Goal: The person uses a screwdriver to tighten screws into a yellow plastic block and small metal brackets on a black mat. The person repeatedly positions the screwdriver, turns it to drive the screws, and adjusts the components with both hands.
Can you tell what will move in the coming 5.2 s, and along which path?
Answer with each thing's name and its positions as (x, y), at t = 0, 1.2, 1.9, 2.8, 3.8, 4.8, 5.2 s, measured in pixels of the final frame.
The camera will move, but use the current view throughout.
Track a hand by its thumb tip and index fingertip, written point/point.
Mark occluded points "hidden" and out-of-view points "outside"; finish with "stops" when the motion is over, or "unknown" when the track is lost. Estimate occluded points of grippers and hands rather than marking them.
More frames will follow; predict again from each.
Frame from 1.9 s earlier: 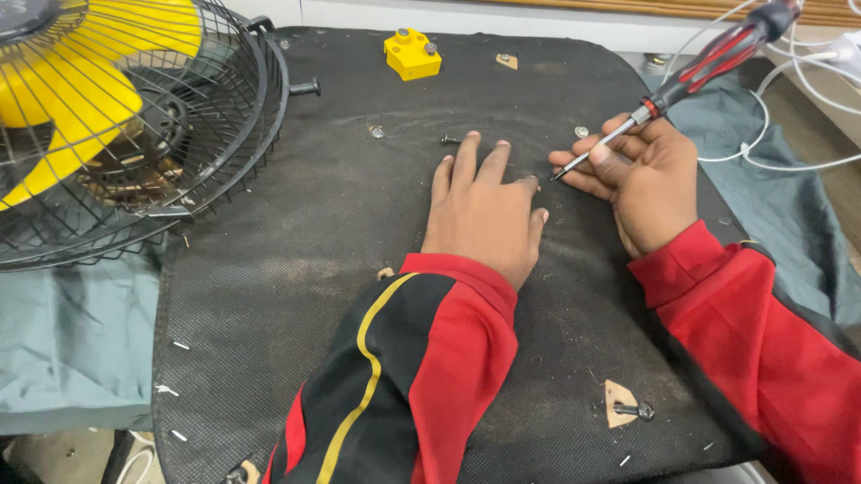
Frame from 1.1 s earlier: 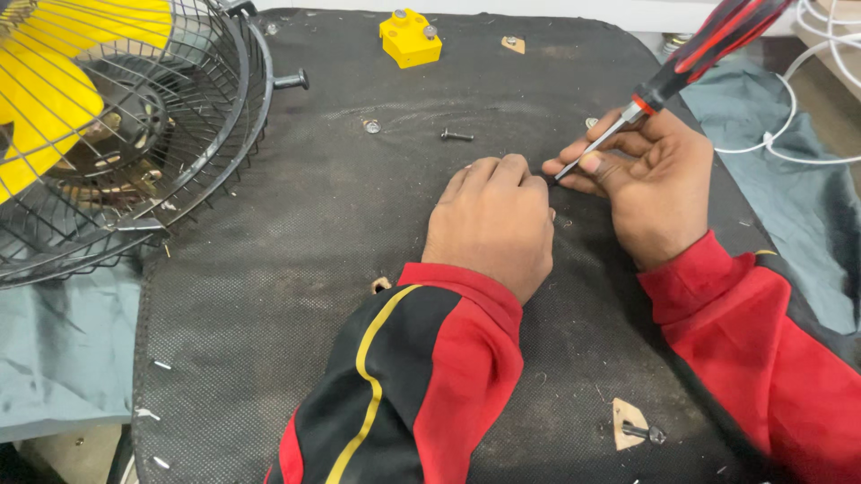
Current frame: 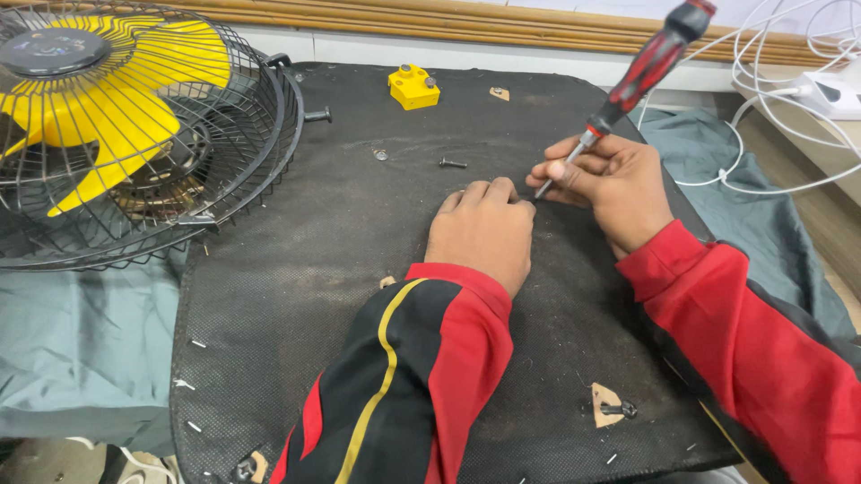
red and black screwdriver: (620, 104) (574, 84) (567, 90) (594, 105) (645, 121) (563, 116) (513, 92)
left hand: (516, 229)/(519, 220) (601, 157)/(526, 147) (598, 152)/(522, 145) (623, 190)/(529, 162) (655, 204)/(553, 176) (587, 147)/(557, 137) (543, 132)/(525, 103)
right hand: (554, 169)/(552, 153) (630, 132)/(536, 132) (634, 156)/(536, 150) (640, 167)/(543, 155) (663, 175)/(568, 173) (570, 205)/(561, 150) (602, 203)/(598, 163)

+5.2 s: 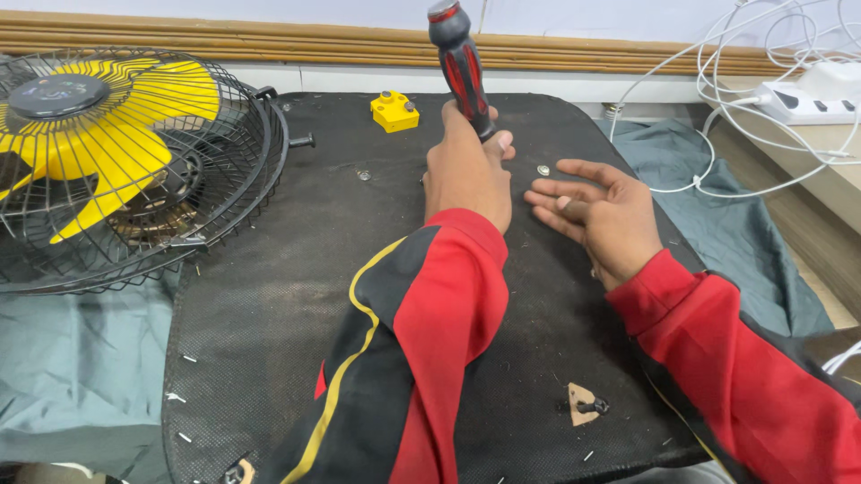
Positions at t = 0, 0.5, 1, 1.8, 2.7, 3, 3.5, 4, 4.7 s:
red and black screwdriver: (474, 108) (519, 115) (543, 137) (607, 98) (613, 78) (578, 107) (579, 109) (596, 88) (576, 108)
left hand: (502, 140)/(485, 116) (519, 160)/(511, 135) (536, 151)/(511, 119) (584, 6)/(526, 42) (586, 39)/(526, 64) (534, 22)/(496, 67) (539, 27)/(498, 62) (565, 41)/(513, 70) (537, 34)/(491, 69)
right hand: (565, 202)/(560, 167) (566, 197)/(554, 176) (543, 89)/(549, 42) (711, 14)/(557, 37) outside/(583, 62) (697, 45)/(543, 59) (691, 44)/(541, 57) outside/(566, 25) (681, 64)/(528, 54)

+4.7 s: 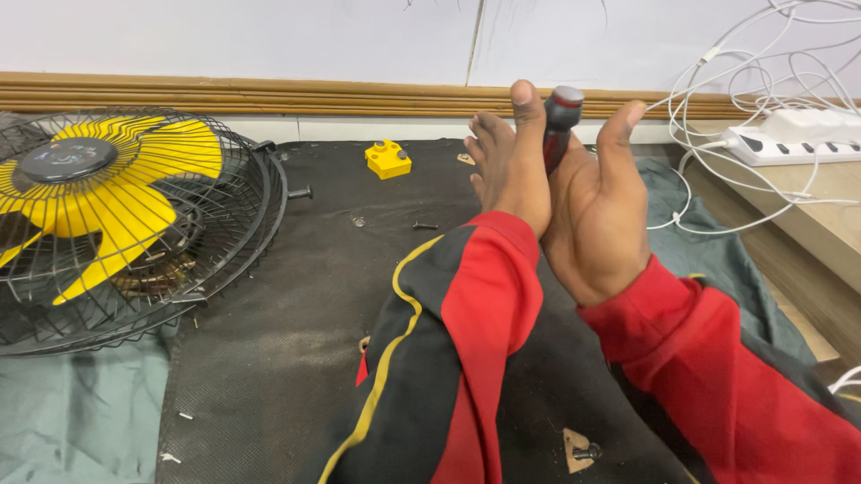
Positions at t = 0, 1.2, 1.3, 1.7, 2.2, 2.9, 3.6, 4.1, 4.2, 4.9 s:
red and black screwdriver: (553, 153) (543, 142) (530, 143) (572, 119) (564, 129) (554, 136) (539, 157) (540, 137) (537, 141) (565, 172)
left hand: (515, 90)/(475, 114) (508, 91)/(460, 120) (494, 85)/(448, 110) (543, 120)/(490, 132) (534, 125)/(491, 128) (518, 115)/(482, 129) (484, 107)/(466, 131) (528, 148)/(478, 160) (505, 128)/(466, 153) (495, 251)/(483, 225)
right hand: (644, 117)/(507, 109) (627, 116)/(505, 113) (613, 138)/(502, 116) (623, 75)/(543, 128) (611, 69)/(516, 94) (610, 99)/(518, 134) (621, 111)/(505, 117) (612, 78)/(532, 133) (606, 106)/(510, 135) (506, 232)/(505, 216)

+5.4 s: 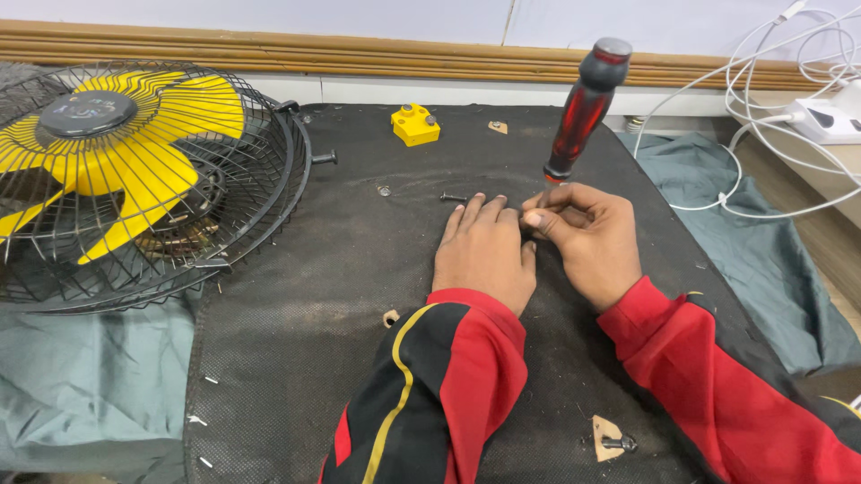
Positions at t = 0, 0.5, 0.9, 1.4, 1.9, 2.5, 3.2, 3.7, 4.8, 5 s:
red and black screwdriver: (568, 145) (593, 143) (649, 153) (681, 203) (653, 166) (652, 171) (682, 127) (666, 128) (653, 176) (646, 174)
black bolt: (453, 198) (453, 198) (453, 198) (453, 198) hidden hidden (525, 220) (515, 202) (531, 219) (527, 213)
left hand: (531, 245)/(511, 215) (529, 246)/(512, 215) (479, 140)/(493, 164) (552, 295)/(464, 207) (470, 206)/(442, 141) (534, 205)/(519, 201) (527, 234)/(532, 223) (515, 193)/(517, 191) (531, 224)/(536, 218) (533, 226)/(534, 214)
right hand: (532, 212)/(529, 205) (542, 214)/(539, 202) (573, 197)/(571, 193) (639, 188)/(634, 188) (585, 191)/(576, 189) (593, 191)/(583, 194) (602, 152)/(605, 148) (594, 165)/(593, 161) (576, 230)/(572, 218) (577, 226)/(572, 218)

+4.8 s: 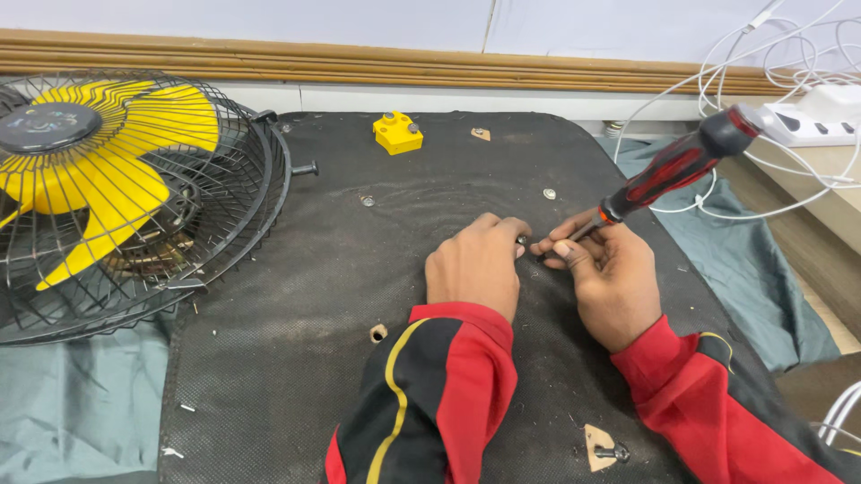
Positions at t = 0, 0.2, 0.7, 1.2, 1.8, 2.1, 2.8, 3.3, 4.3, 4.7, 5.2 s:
red and black screwdriver: (640, 191) (634, 188) (603, 152) (622, 118) (608, 130) (594, 168) (543, 156) (562, 169) (588, 134) (614, 84) (555, 40)
black bolt: (521, 241) (519, 234) (514, 240) (513, 240) (515, 219) (470, 224) (469, 226) (467, 228) (489, 183) hidden hidden
left hand: (517, 238)/(523, 232) (520, 240)/(521, 228) (517, 248)/(518, 235) (517, 242)/(514, 218) (514, 225)/(511, 215) (472, 223)/(469, 207) (471, 236)/(473, 215) (471, 236)/(472, 219) (499, 189)/(473, 142) (513, 186)/(482, 123) (517, 190)/(487, 125)
right hand: (563, 243)/(559, 232) (564, 240)/(559, 232) (544, 222)/(543, 212) (566, 174)/(567, 167) (543, 190)/(544, 181) (525, 233)/(523, 225) (493, 231)/(502, 221) (498, 236)/(500, 225) (532, 188)/(536, 192) (532, 115)/(533, 113) (509, 96)/(511, 95)

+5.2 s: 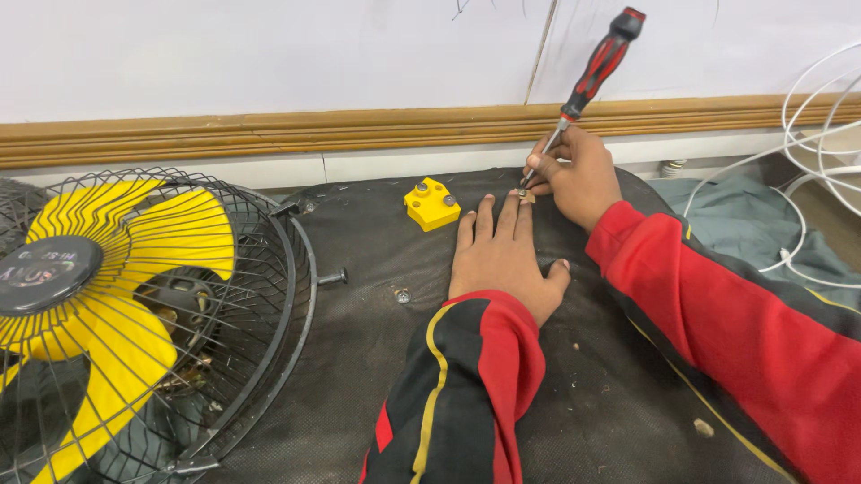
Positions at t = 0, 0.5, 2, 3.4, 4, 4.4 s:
red and black screwdriver: (581, 97) (547, 95) (651, 129) (666, 200) (462, 82) (431, 84)
left hand: (560, 265)/(518, 196) (559, 264)/(517, 198) (476, 217)/(405, 159) (432, 223)/(398, 183) (420, 198)/(408, 186) (422, 199)/(409, 188)
right hand: (535, 157)/(537, 155) (528, 162)/(519, 153) (588, 180)/(575, 176) (605, 255)/(592, 252) (426, 153)/(429, 143) (419, 164)/(411, 153)

